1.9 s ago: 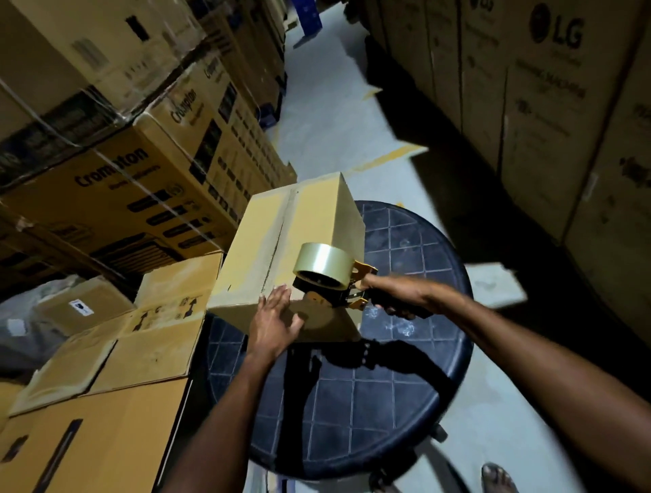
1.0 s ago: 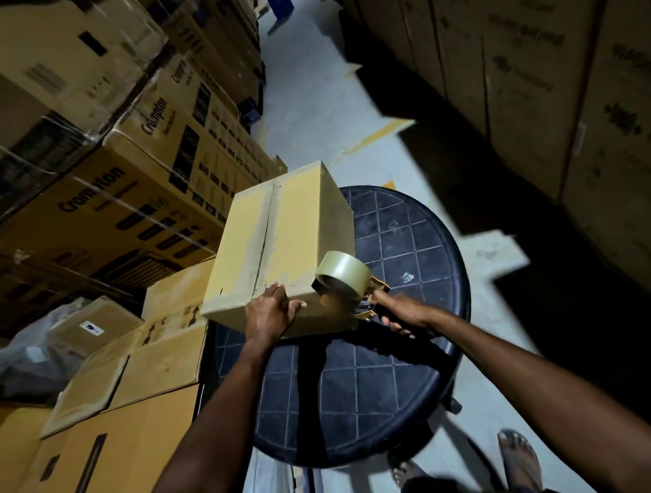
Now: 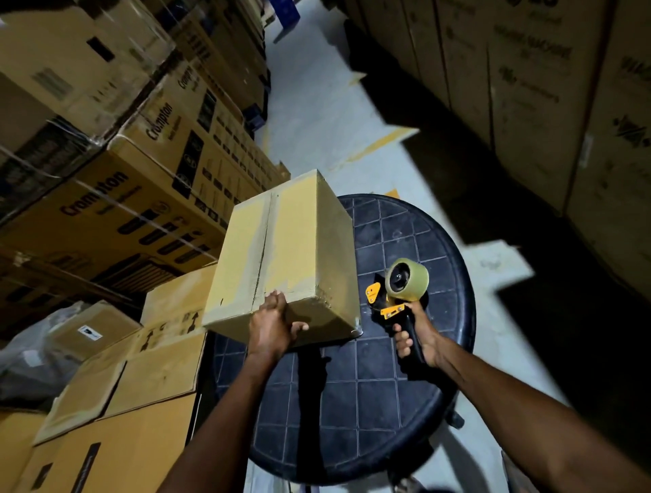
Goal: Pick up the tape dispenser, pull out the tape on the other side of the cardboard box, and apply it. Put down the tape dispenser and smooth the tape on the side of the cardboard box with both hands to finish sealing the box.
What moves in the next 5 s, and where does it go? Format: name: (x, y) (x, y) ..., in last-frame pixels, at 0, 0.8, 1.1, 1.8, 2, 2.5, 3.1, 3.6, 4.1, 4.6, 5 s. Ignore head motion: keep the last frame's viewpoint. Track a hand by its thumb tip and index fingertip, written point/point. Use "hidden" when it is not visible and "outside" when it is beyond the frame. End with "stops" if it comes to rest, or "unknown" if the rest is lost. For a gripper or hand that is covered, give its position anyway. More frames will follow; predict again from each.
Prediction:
left hand: (306, 324)/(279, 294) (309, 333)/(274, 288) (298, 325)/(277, 290) (292, 298)/(287, 303) (299, 297)/(288, 304) (292, 313)/(292, 303) (295, 311)/(292, 310) (276, 332)/(272, 307) (250, 323)/(253, 308) stops
right hand: (405, 302)/(399, 329) (408, 298)/(396, 322) (371, 302)/(371, 286) (341, 313)/(339, 297) (330, 293)/(330, 281) (321, 314)/(328, 285) (307, 303)/(324, 296) (322, 304)/(328, 285) (304, 314)/(294, 295) (275, 315)/(265, 301) (300, 307)/(287, 294)

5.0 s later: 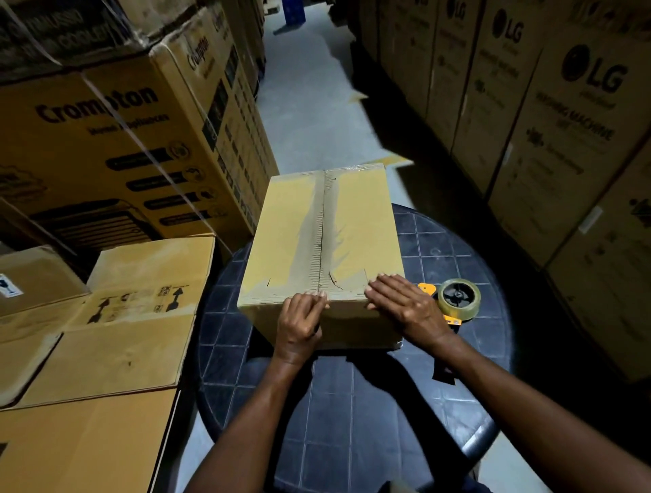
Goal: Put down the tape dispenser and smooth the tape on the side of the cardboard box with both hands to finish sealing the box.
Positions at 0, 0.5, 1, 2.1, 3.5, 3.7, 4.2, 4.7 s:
left hand: (303, 314)/(319, 295) (304, 329)/(320, 298) (293, 317)/(309, 290) (242, 325)/(229, 303) (268, 335)/(251, 305) (277, 367)/(272, 323) (238, 332)/(249, 300) (245, 337)/(251, 306)
right hand: (379, 306)/(370, 288) (400, 318)/(387, 284) (337, 324)/(318, 289) (284, 317)/(274, 289) (283, 312)/(264, 283) (282, 310)/(263, 281) (268, 305)/(251, 283) (295, 303)/(272, 286)

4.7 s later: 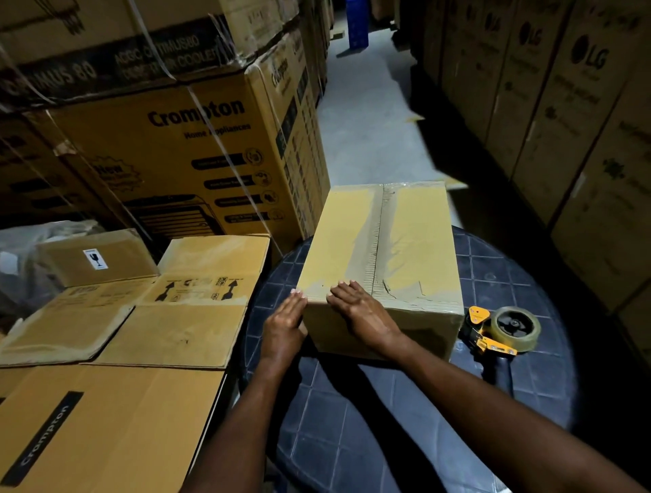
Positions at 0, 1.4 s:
left hand: (296, 331)/(305, 302) (308, 316)/(292, 308)
right hand: (348, 305)/(328, 285) (442, 335)/(457, 307)

